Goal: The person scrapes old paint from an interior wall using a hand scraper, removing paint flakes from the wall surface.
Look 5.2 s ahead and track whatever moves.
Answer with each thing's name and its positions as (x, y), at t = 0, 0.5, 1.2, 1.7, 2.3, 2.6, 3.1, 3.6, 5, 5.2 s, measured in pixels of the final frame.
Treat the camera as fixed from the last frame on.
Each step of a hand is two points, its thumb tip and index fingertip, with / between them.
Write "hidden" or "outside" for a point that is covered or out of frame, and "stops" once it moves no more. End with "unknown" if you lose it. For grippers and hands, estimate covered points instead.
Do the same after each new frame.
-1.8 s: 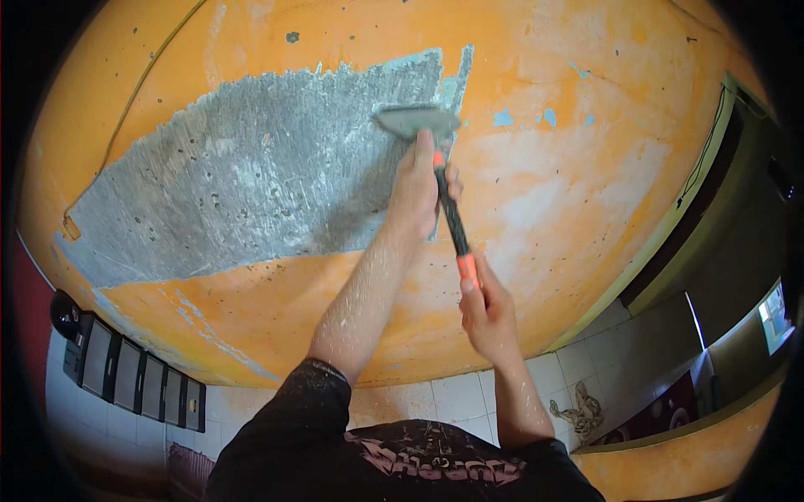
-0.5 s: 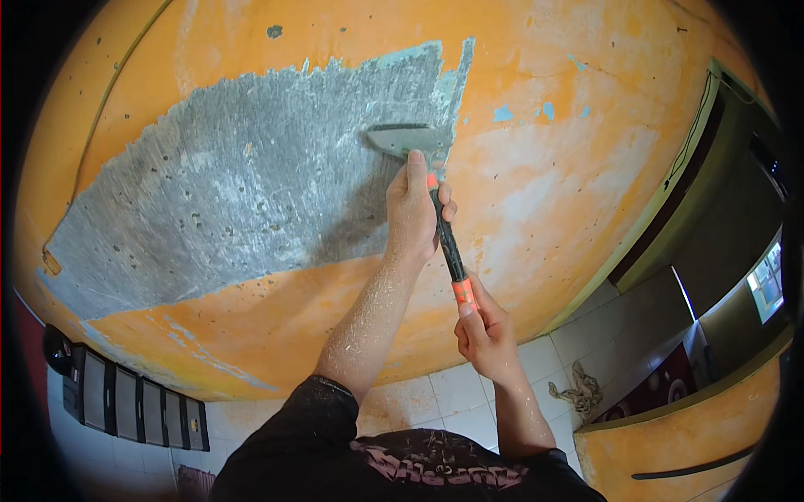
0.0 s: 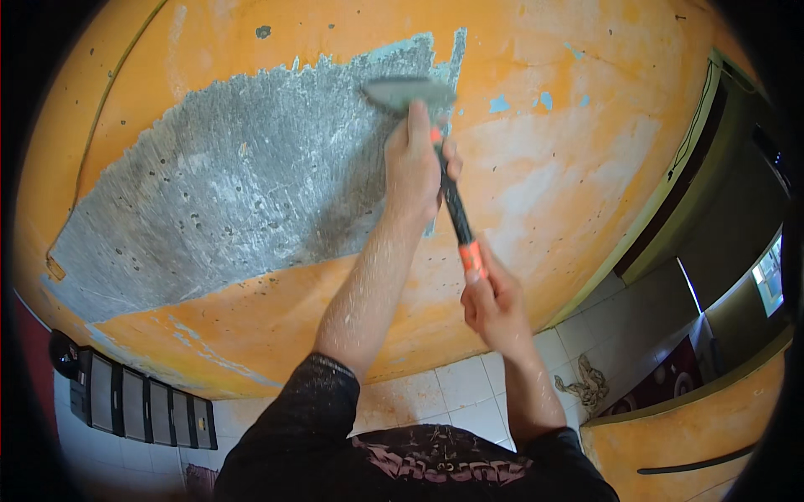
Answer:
paint scraper with orange and black handle: (447, 186) (453, 159) (438, 210) (447, 183) (455, 188) (459, 164) (463, 156) (463, 178) (461, 191) (472, 138)
left hand: (417, 102)/(447, 121) (418, 80)/(451, 101) (402, 126)/(432, 144) (410, 100)/(442, 120) (418, 110)/(445, 129) (423, 82)/(453, 104) (423, 74)/(456, 96) (434, 103)/(460, 124) (428, 101)/(453, 119) (437, 58)/(462, 78)
right hand: (472, 272)/(470, 237) (477, 255)/(468, 224) (461, 289)/(457, 257) (465, 268)/(459, 238) (467, 289)/(460, 259) (477, 258)/(467, 230) (475, 249)/(465, 221) (477, 268)/(472, 238) (493, 251)/(478, 226) (503, 228)/(489, 202)

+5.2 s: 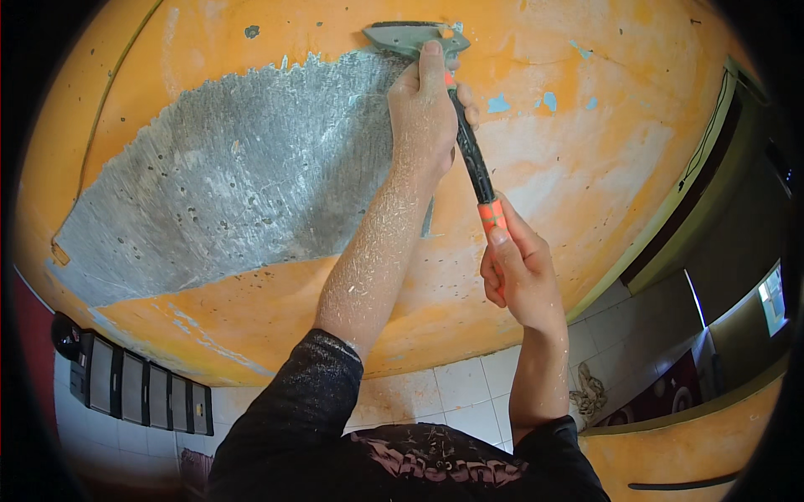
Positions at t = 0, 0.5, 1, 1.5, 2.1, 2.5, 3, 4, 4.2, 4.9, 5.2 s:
paint scraper with orange and black handle: (465, 139) (471, 151) (455, 184) (473, 200) (490, 163) (497, 163) (489, 160) (484, 173) (486, 145) (471, 151) (466, 154)
left hand: (428, 56)/(457, 76) (432, 67)/(456, 87) (427, 100)/(447, 118) (464, 122)/(490, 136) (467, 73)/(495, 86) (478, 74)/(502, 92) (470, 73)/(492, 96) (468, 76)/(484, 103) (464, 62)/(478, 90) (443, 65)/(473, 74) (434, 73)/(464, 83)
right hand: (494, 235)/(482, 206) (492, 238)/(478, 213) (486, 264)/(473, 238) (490, 282)/(459, 257) (507, 267)/(501, 232) (510, 268)/(502, 234) (501, 264)/(495, 230) (502, 269)/(496, 236) (504, 260)/(499, 226) (489, 260)/(485, 226) (485, 265)/(482, 232)

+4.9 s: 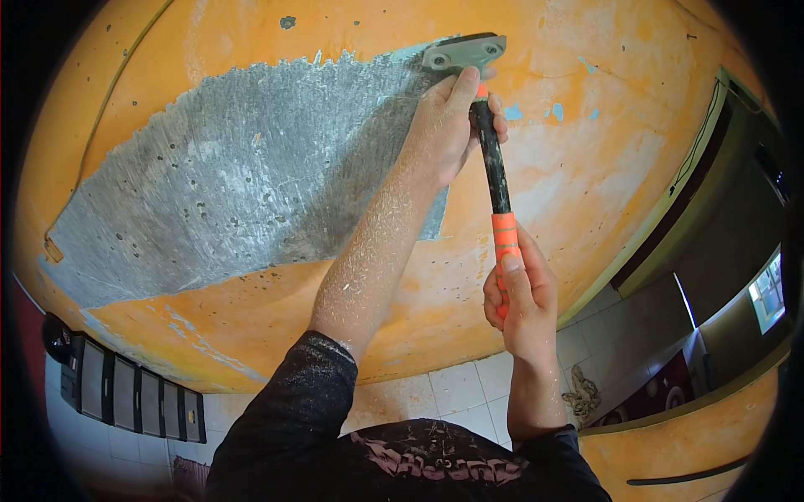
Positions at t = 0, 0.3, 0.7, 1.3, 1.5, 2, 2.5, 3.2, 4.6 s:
paint scraper with orange and black handle: (492, 156) (488, 158) (483, 161) (445, 265) (431, 312) (442, 306) (436, 312) (438, 307) (442, 308)
left hand: (470, 75)/(493, 85) (462, 82)/(486, 93) (460, 79)/(482, 94) (437, 207)/(442, 225) (422, 269)/(435, 271) (420, 259)/(444, 262) stops
right hand: (509, 257)/(502, 226) (506, 262)/(499, 232) (504, 260)/(495, 231) (457, 330)/(451, 307) (441, 359)/(437, 345) (451, 358)/(464, 337) (440, 362)/(451, 341) (444, 357)/(455, 336) (450, 356)/(459, 334)

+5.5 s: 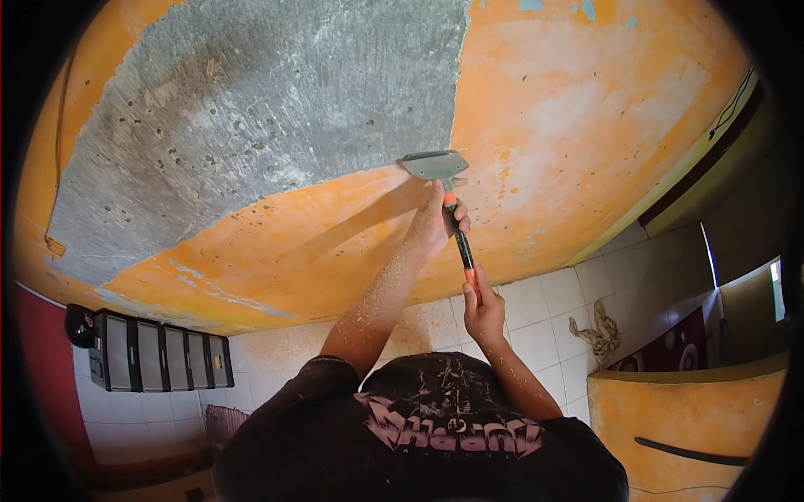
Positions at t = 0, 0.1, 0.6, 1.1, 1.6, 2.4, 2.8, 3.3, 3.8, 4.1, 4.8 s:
paint scraper with orange and black handle: (457, 230) (460, 229) (460, 229) (464, 229) (463, 224) (461, 228) (463, 215) (466, 216) (465, 230) (466, 225) (470, 209)
left hand: (433, 180)/(463, 189) (435, 179)/(460, 194) (436, 176)/(462, 195) (437, 175)/(458, 200) (433, 174)/(460, 197) (432, 175)/(461, 186) (432, 165)/(459, 186) (437, 164)/(459, 192) (434, 170)/(458, 198) (439, 167)/(460, 195) (437, 154)/(460, 180)
right hand: (469, 286)/(479, 262) (470, 286)/(480, 262) (472, 285)/(481, 261) (476, 282)/(485, 258) (476, 280)/(486, 254) (472, 279)/(482, 253) (475, 272)/(485, 247) (475, 275)/(485, 249) (476, 278)/(486, 253) (478, 276)/(488, 250) (479, 270)/(488, 244)

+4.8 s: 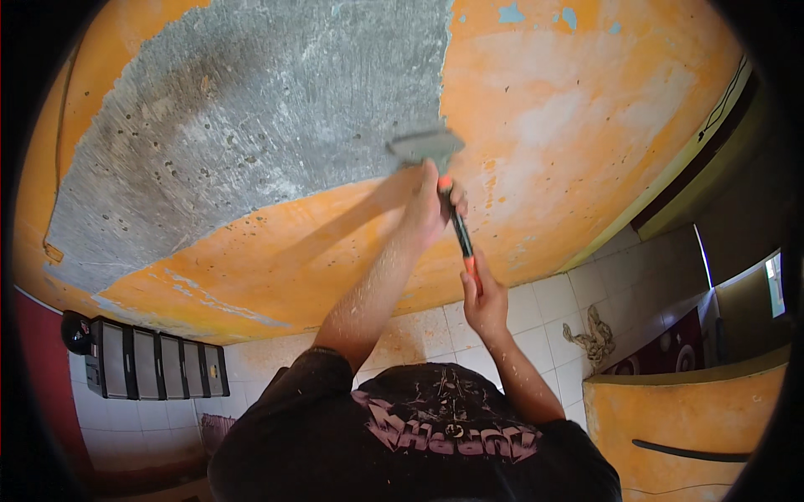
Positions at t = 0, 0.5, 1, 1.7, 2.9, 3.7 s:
paint scraper with orange and black handle: (456, 218) (451, 230) (454, 224) (454, 225) (454, 234) (452, 240)
left hand: (422, 165)/(445, 190) (423, 171)/(445, 197) (423, 163)/(450, 186) (421, 162)/(451, 179) (425, 180)/(447, 201) (423, 189)/(445, 211)

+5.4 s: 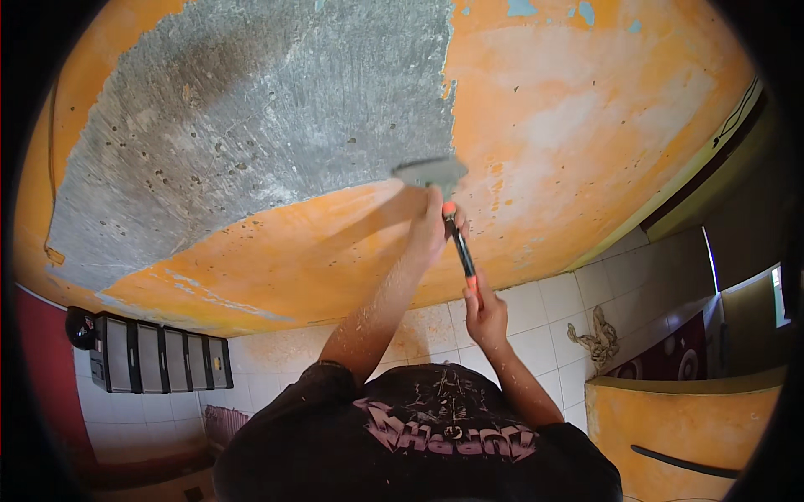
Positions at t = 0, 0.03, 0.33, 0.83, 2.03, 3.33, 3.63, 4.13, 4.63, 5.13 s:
paint scraper with orange and black handle: (457, 238) (459, 230) (456, 242) (463, 227) (466, 213) (468, 229) (474, 215) (470, 222) (466, 225) (459, 248)
left hand: (429, 177)/(452, 208) (429, 172)/(452, 204) (428, 183)/(450, 210) (430, 167)/(455, 197) (430, 139)/(457, 169) (438, 162)/(458, 192) (442, 152)/(466, 181) (438, 156)/(466, 181) (435, 154)/(457, 186) (434, 194)/(463, 200)
right hand: (469, 287)/(480, 262) (471, 283)/(482, 257) (468, 292)/(478, 266) (473, 285)/(484, 257) (478, 273)/(490, 241) (480, 281)/(491, 254) (487, 275)/(499, 247) (484, 279)/(495, 251) (480, 278)/(490, 250) (473, 301)/(482, 273)

